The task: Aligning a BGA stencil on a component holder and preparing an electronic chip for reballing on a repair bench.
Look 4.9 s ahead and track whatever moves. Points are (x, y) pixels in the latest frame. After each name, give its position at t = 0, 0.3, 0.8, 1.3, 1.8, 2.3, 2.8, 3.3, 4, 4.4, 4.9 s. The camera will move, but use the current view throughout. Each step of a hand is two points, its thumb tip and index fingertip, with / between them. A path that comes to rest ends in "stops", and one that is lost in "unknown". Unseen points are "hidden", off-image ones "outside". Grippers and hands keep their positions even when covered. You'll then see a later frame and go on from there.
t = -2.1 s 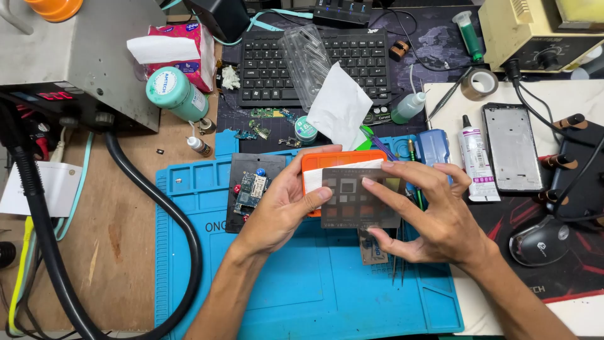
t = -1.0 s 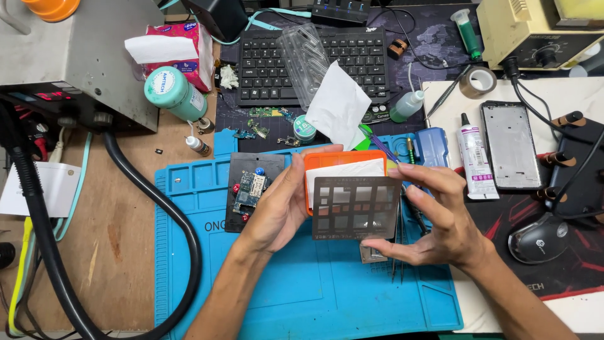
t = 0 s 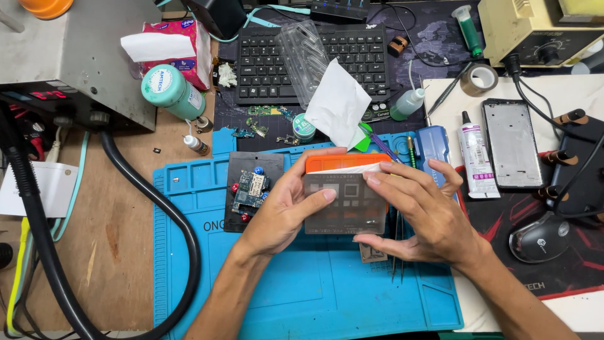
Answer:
metal BGA stencil: (345, 204) (346, 201) (348, 203) (369, 184) (368, 186) (372, 178) (372, 186) (399, 160) (370, 187) (362, 194) (361, 194)
left hand: (334, 191)/(344, 150) (333, 185)/(344, 148) (301, 154)/(343, 148) (288, 150)/(338, 146) (317, 183)/(329, 142) (326, 207)/(331, 142) (329, 208)/(335, 140) (332, 195)/(336, 143) (317, 190)/(332, 142) (323, 179)/(332, 142) (326, 185)/(332, 141)
right hand: (353, 234)/(372, 182) (353, 231)/(370, 178) (357, 232)/(381, 187) (370, 216)/(412, 171) (371, 218)/(410, 173) (375, 217)/(410, 156) (376, 219)/(413, 172) (399, 199)/(440, 144) (376, 220)/(389, 173) (370, 222)/(377, 177) (370, 221)/(375, 178)

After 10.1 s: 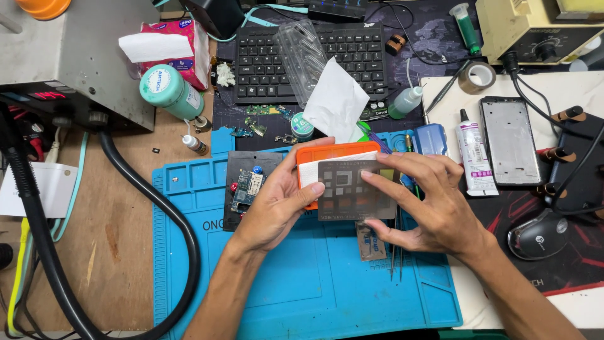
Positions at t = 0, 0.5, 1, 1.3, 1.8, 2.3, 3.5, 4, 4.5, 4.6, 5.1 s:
metal BGA stencil: (358, 191) (358, 191) (358, 192) (357, 192) (357, 190) (355, 193) (391, 251) (405, 264) (407, 268) stops
orange holder with white tissue: (339, 176) (339, 176) (338, 177) (338, 178) (338, 176) (337, 177) (374, 228) (382, 236) (383, 240) stops
left hand: (323, 185)/(333, 140) (323, 182)/(331, 142) (324, 182)/(332, 142) (324, 183)/(332, 142) (325, 183)/(333, 142) (324, 183)/(331, 141) (351, 238)/(367, 178) (359, 244)/(374, 185) (360, 251)/(377, 189) stops
right hand: (365, 215)/(367, 175) (366, 219)/(366, 174) (368, 221)/(366, 176) (362, 217)/(366, 177) (362, 216)/(367, 178) (363, 218)/(366, 178) (406, 303)/(412, 234) (430, 330)/(421, 244) (432, 248)/(423, 248) (432, 255)/(423, 250) (436, 255)/(424, 251)

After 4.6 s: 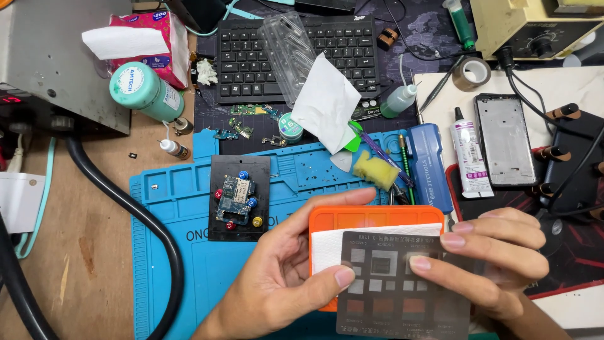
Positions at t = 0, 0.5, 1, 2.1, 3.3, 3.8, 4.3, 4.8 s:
metal BGA stencil: (402, 284) (403, 285) (402, 284) (401, 283) (400, 281) (396, 272) (374, 243) (340, 213)
orange holder with white tissue: (377, 258) (377, 258) (376, 258) (374, 255) (372, 255) (368, 248) (350, 222) (322, 195)
left hand: (351, 273)/(369, 198) (352, 273)/(369, 199) (351, 273)/(368, 198) (350, 271)/(367, 197) (348, 269)/(366, 196) (346, 258)/(363, 191) (346, 226)/(347, 180) (327, 194)/(317, 166)
right hand: (427, 266)/(417, 261) (432, 266)/(418, 261) (430, 263)/(416, 261) outside/(414, 261) (425, 339)/(413, 254) outside/(408, 247) (387, 295)/(382, 221) (347, 262)/(345, 196)

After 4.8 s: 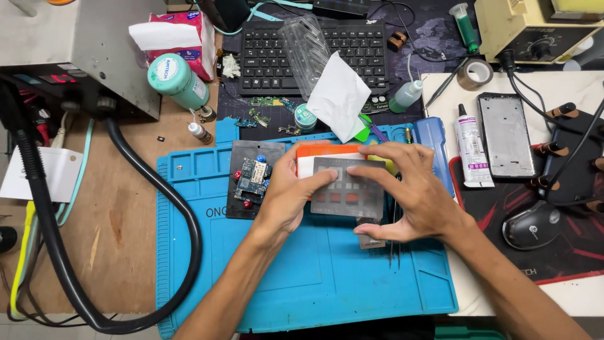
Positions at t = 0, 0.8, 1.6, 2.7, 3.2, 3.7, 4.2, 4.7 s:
metal BGA stencil: (348, 188) (333, 179) (331, 181) (330, 202) (328, 215) (336, 222) (335, 221) (332, 216)
orange holder with white tissue: (332, 173) (321, 165) (321, 167) (312, 192) (309, 203) (320, 210) (319, 209) (315, 204)
small foil packet: (371, 232) (371, 232) (371, 232) (371, 239) (407, 227) (408, 133) stops
left hand: (337, 170)/(329, 147) (323, 165)/(308, 141) (320, 170)/(302, 138) (320, 194)/(296, 166) (314, 205)/(293, 173) (326, 213)/(309, 181) (326, 210)/(310, 181) (324, 206)/(308, 177)
right hand: (354, 231)/(353, 171) (329, 166)/(321, 139) (328, 168)/(320, 143) (380, 241)/(373, 211) (393, 237)/(395, 218) (331, 148)/(334, 141) (314, 137)/(327, 134) (312, 135)/(329, 133)

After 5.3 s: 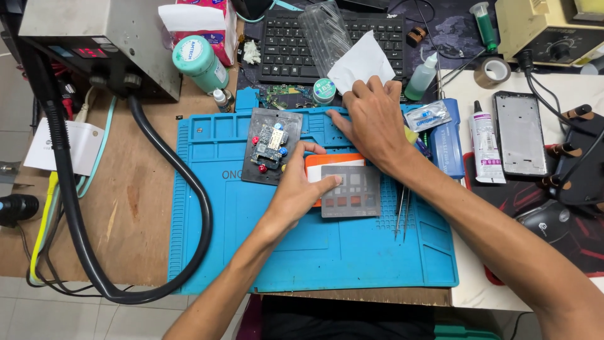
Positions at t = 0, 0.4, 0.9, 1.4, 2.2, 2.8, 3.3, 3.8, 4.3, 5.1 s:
left hand: (342, 182)/(326, 154) (338, 176)/(325, 150) (336, 180)/(326, 154) (340, 184)/(336, 186) (325, 202)/(340, 193) (323, 199)/(341, 190) (324, 200)/(340, 191) (320, 195)/(338, 182) (318, 191)/(337, 188) (318, 191)/(340, 182)
right hand: (334, 110)/(348, 110) (355, 124)/(350, 110) (382, 193)/(358, 184) (382, 193)/(358, 187) (375, 192)/(355, 188) (370, 192)/(352, 185) stops

